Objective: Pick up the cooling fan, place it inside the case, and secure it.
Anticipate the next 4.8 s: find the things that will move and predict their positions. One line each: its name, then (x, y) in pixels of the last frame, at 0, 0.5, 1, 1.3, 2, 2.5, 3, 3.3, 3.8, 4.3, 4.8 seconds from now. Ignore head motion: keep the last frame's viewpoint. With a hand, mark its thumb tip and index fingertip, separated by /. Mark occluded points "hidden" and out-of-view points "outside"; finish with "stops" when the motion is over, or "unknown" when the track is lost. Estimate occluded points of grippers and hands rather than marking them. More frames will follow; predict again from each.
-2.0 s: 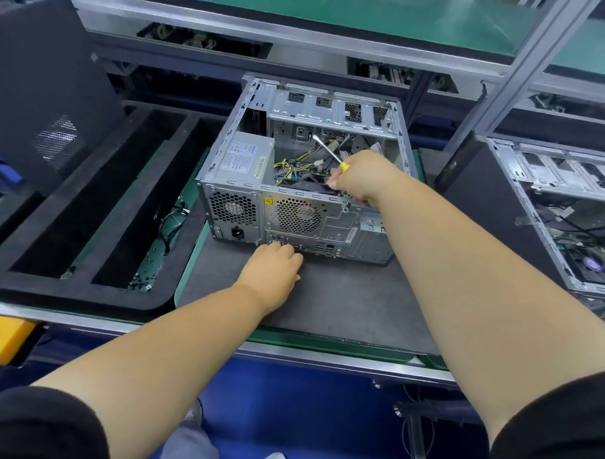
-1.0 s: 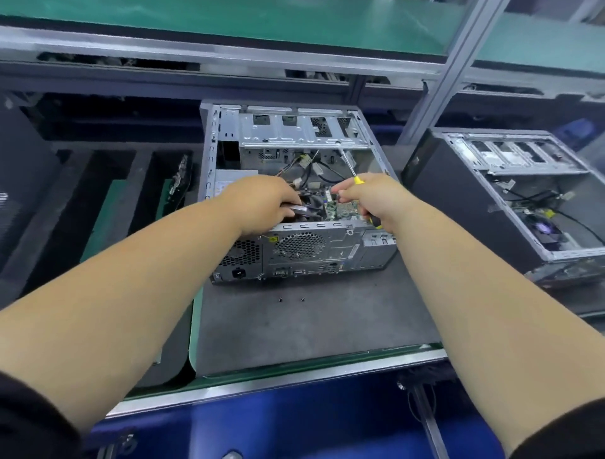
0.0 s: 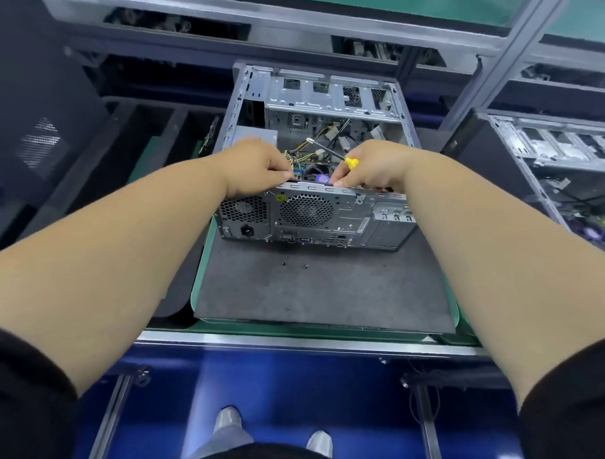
yellow and black screwdriver: (351, 163) (350, 163) (349, 163) (347, 164) (352, 163) (352, 162) (354, 161) (353, 160) (352, 159) (356, 174) (358, 171)
left hand: (285, 172)/(269, 184) (288, 170)/(271, 182) (286, 170)/(267, 185) (286, 168)/(267, 185) (289, 171)/(287, 182) (289, 171)/(288, 181) (286, 173)/(285, 183) (287, 172)/(290, 184) (287, 172)/(292, 178) (266, 190)/(284, 186) (263, 196)/(290, 196)
right hand: (335, 185)/(336, 186) (334, 187)/(337, 187) (333, 186)/(336, 187) (333, 186)/(338, 187) (336, 182)/(339, 185) (336, 184)/(339, 185) (335, 187)/(338, 187) (337, 184)/(341, 185) (333, 170)/(343, 184) (351, 205)/(336, 191) (345, 204)/(337, 188)

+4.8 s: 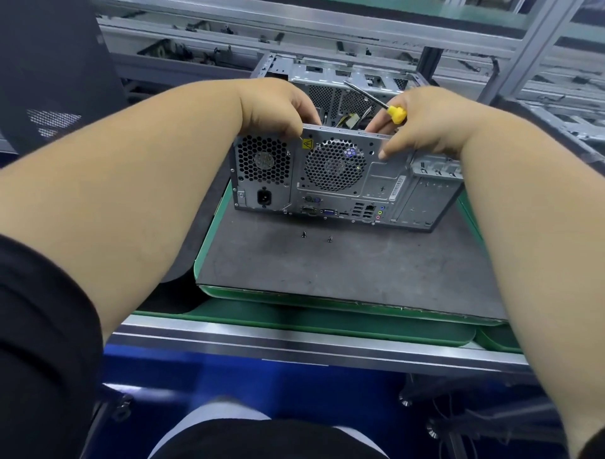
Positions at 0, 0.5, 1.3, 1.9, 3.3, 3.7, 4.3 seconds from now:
yellow and black screwdriver: (396, 114) (396, 113) (394, 116) (389, 118) (382, 122) stops
left hand: (289, 140)/(318, 143) (298, 138)/(315, 145) (313, 140)/(309, 126) (313, 138)/(304, 130) (314, 135)/(308, 132) stops

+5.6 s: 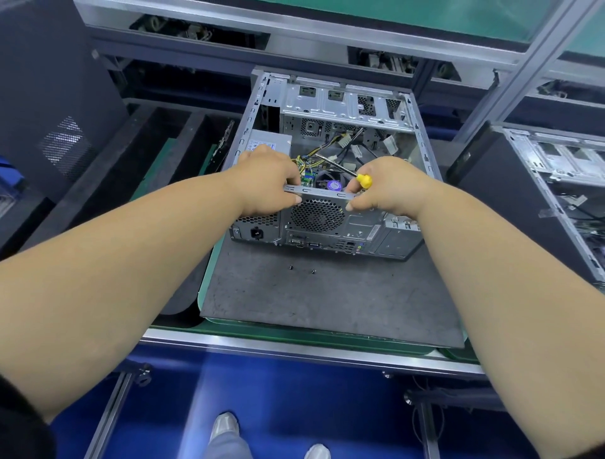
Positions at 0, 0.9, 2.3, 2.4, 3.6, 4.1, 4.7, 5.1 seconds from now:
yellow and black screwdriver: (364, 180) (416, 115) (390, 141) (391, 142) (368, 175) (369, 176) (363, 185) (362, 184)
black square cooling fan: (318, 212) (343, 151) (333, 124) (334, 146) (326, 186) (325, 187) (320, 211) (318, 211)
left hand: (303, 194)/(298, 186) (322, 167)/(318, 157) (307, 142)/(309, 132) (308, 142)/(296, 115) (305, 180)/(301, 178) (303, 180)/(297, 184) (307, 205)/(287, 193) (301, 205)/(295, 192)
right hand: (346, 208)/(350, 200) (376, 129)/(379, 112) (360, 138)/(363, 142) (362, 143)/(365, 145) (354, 187)/(353, 191) (353, 187)/(361, 194) (358, 212)/(359, 203) (356, 212)/(355, 203)

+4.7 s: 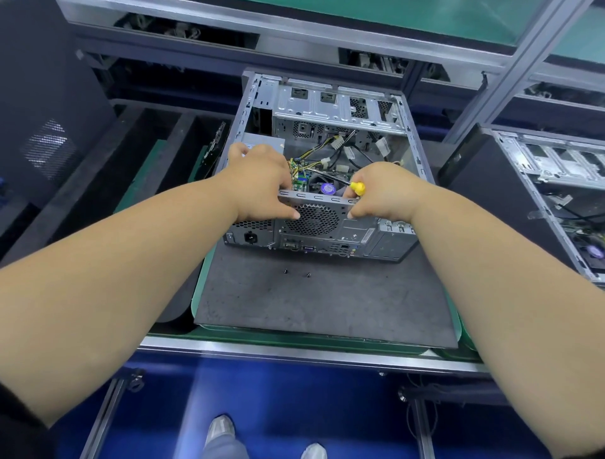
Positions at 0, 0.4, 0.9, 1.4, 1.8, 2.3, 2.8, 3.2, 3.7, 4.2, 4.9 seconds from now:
yellow and black screwdriver: (357, 188) (356, 188) (355, 188) (351, 187) (354, 187) (354, 185) (355, 184) (355, 182) (353, 183) (352, 185) (339, 259)
left hand: (301, 209)/(281, 197) (295, 209)/(288, 196) (295, 202)/(292, 198) (279, 201)/(290, 189) (289, 197)/(286, 188) (283, 190)/(282, 188) (280, 192)/(282, 187) (282, 192)/(284, 186) (283, 193)/(285, 187) (305, 208)/(308, 191) (309, 214)/(319, 190)
right hand: (352, 215)/(353, 207) (351, 215)/(349, 206) (343, 211)/(349, 205) (353, 210)/(352, 203) (348, 208)/(348, 205) (346, 208)/(346, 203) (348, 206)/(350, 202) (346, 208)/(346, 205) (348, 206)/(352, 201) (347, 207)/(354, 201) (326, 261)/(323, 268)

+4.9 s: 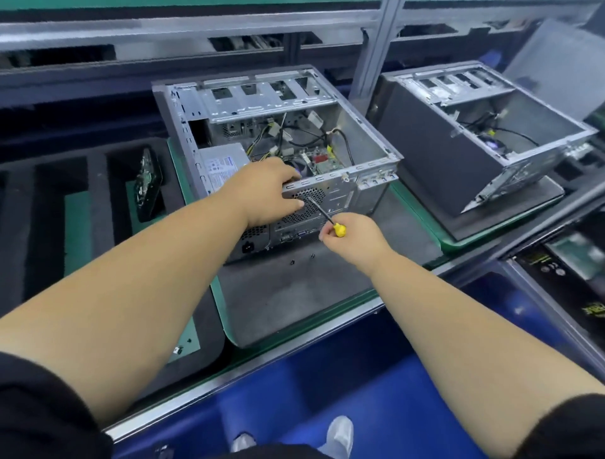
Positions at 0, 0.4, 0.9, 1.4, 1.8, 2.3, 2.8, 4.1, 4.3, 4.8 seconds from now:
yellow and black screwdriver: (338, 228) (322, 247) (348, 166) (351, 167) (360, 165) (382, 155) (403, 159) (407, 175) (399, 169) (371, 181)
black square cooling fan: (304, 203) (303, 200) (300, 204) (304, 201) (304, 201) hidden hidden (330, 200) (330, 200) (309, 197)
small metal screw: (313, 256) (311, 257) (313, 165) (317, 170) (326, 171) hidden hidden (368, 164) (351, 147) (338, 145)
left hand: (304, 200)/(299, 176) (301, 204)/(306, 175) (304, 189)/(311, 194) (311, 208)/(302, 175) (314, 191)/(311, 170) (354, 153)/(355, 146) (354, 148)/(365, 142) (368, 154)/(379, 147) (321, 113)/(335, 124) (316, 173)/(309, 181)
right hand: (328, 235)/(330, 242) (313, 255)/(313, 255) (319, 165)/(316, 161) (322, 166)/(321, 166) (331, 168)/(330, 164) (351, 150)/(340, 151) (399, 172)/(403, 158) (407, 177)/(406, 181) (401, 169)/(399, 173) (373, 178)/(371, 187)

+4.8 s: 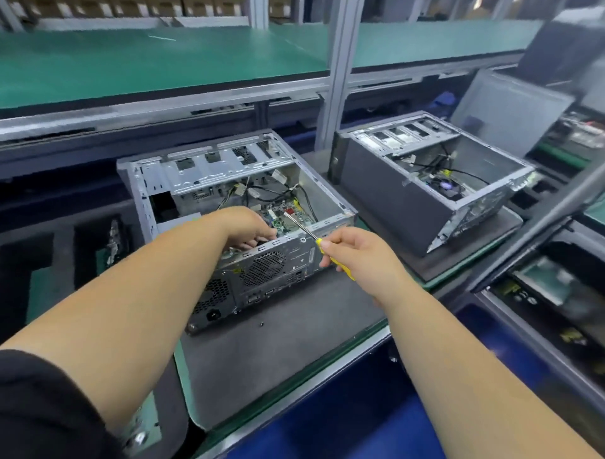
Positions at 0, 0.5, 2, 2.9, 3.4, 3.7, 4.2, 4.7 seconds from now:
yellow and black screwdriver: (321, 244) (316, 270) (313, 286) (306, 282) stops
black square cooling fan: (264, 265) (257, 267) (272, 235) (270, 233) (266, 237) (262, 264) stops
small metal screw: (285, 214) (287, 236) (288, 252) (285, 248) stops
left hand: (274, 236)/(268, 243) (259, 233)/(270, 231) (270, 228)/(273, 224) (268, 228)/(276, 219) (269, 234)/(280, 233) (268, 235)/(281, 237) (275, 242)/(284, 240) (272, 243)/(283, 242)
right hand: (322, 241)/(322, 250) (318, 267)/(313, 274) (314, 281)/(311, 292) (312, 272)/(298, 282) (311, 275)/(294, 285) (311, 274)/(294, 285) (311, 275)/(291, 285) (291, 277)/(299, 288)

